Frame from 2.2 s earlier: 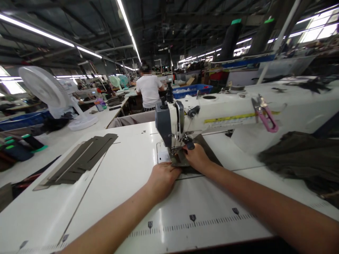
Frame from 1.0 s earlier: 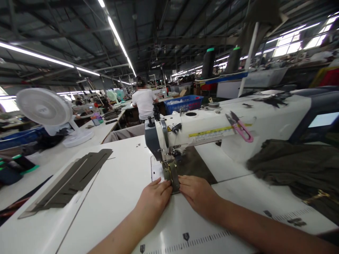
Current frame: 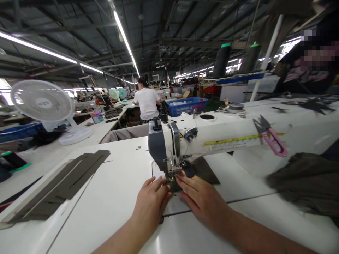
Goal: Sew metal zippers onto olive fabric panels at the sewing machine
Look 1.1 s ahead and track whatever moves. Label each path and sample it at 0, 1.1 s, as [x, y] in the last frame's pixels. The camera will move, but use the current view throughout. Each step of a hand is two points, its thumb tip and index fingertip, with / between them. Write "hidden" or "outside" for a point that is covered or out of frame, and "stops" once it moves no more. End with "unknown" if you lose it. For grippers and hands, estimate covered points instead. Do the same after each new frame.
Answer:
right hand: [182, 191]/[175, 183] [180, 183]/[173, 184]

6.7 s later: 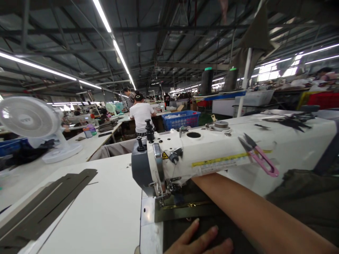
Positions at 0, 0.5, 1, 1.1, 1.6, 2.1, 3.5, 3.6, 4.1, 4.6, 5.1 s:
olive fabric panel with metal zipper: hidden hidden [199, 233] [192, 239] [200, 231] [202, 230] [202, 223] [202, 223] [201, 224] [201, 220] [187, 249]

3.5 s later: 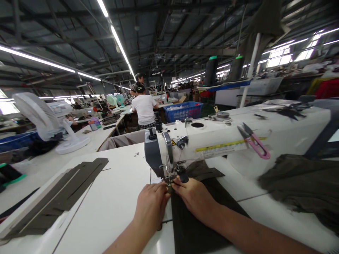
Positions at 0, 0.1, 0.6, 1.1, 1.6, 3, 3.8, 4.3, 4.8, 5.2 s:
olive fabric panel with metal zipper: [202, 198] [202, 197] [202, 198] [201, 196] [190, 215] [184, 237] [196, 194] [196, 199] [196, 236] [195, 226]
left hand: [167, 193]/[169, 192] [166, 193]/[169, 194] [168, 192]/[169, 195] [167, 190]/[169, 193] [162, 211]/[169, 211] [172, 220]/[182, 220] [170, 187]/[167, 193] [164, 192]/[165, 195] [167, 253]/[176, 253] [169, 213]/[175, 206]
right hand: [177, 190]/[172, 189] [178, 190]/[171, 189] [178, 187]/[172, 190] [177, 188]/[171, 189] [206, 225]/[195, 209] outside/[182, 246] [171, 228]/[181, 219] [178, 222]/[168, 200] [199, 208]/[189, 197] [210, 186]/[201, 188]

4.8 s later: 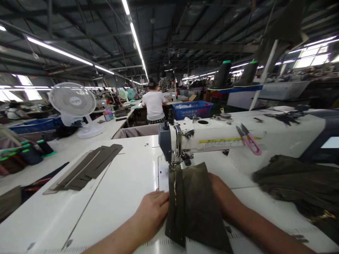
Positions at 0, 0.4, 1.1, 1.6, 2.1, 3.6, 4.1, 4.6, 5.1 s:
olive fabric panel with metal zipper: [192, 202] [191, 198] [192, 191] [191, 199] [192, 199] [196, 188] [194, 179] [191, 174] [187, 177]
left hand: [169, 208]/[176, 210] [172, 187]/[177, 183] [169, 184]/[173, 185] [171, 188]/[179, 181] [171, 188]/[179, 180] [174, 188]/[179, 185] [171, 181]/[177, 179] [169, 181]/[175, 180] [170, 187]/[174, 180]
right hand: [197, 186]/[189, 179] [208, 171]/[200, 173] [205, 164]/[203, 166] [183, 182]/[175, 172] [184, 181]/[175, 172] [187, 210]/[176, 201] [181, 195]/[173, 188] [182, 176]/[180, 180] [179, 169]/[181, 170]

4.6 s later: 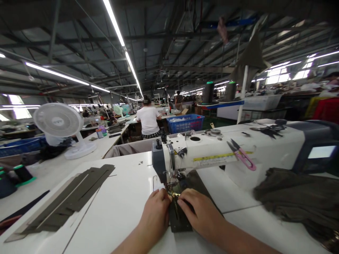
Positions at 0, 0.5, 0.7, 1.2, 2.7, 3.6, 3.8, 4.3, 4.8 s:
olive fabric panel with metal zipper: [191, 198] [187, 202] [186, 203] [191, 201] [190, 195] [187, 187] stops
left hand: [167, 209]/[173, 207] [169, 217]/[173, 206] [168, 218]/[173, 206] [168, 216]/[174, 208] [170, 212]/[176, 214] [167, 199]/[172, 199] [167, 199]/[171, 199] stops
right hand: [181, 203]/[179, 207] [177, 193]/[179, 193] [177, 192]/[179, 193] [177, 196]/[175, 193] [182, 215]/[174, 207] [179, 193]/[170, 196] [178, 196]/[170, 197] [178, 199]/[172, 196] [178, 198]/[174, 198]

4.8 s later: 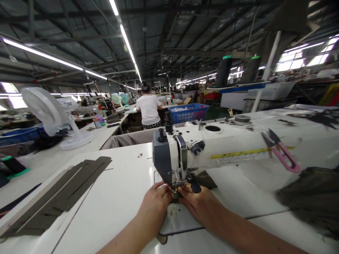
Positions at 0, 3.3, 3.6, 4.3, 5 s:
olive fabric panel with metal zipper: [195, 183] [206, 201] [216, 215] [215, 208] [220, 211]
left hand: [169, 196]/[174, 199] outside/[229, 221] [184, 226]/[191, 228] [173, 205]/[177, 203] [173, 203]/[179, 204]

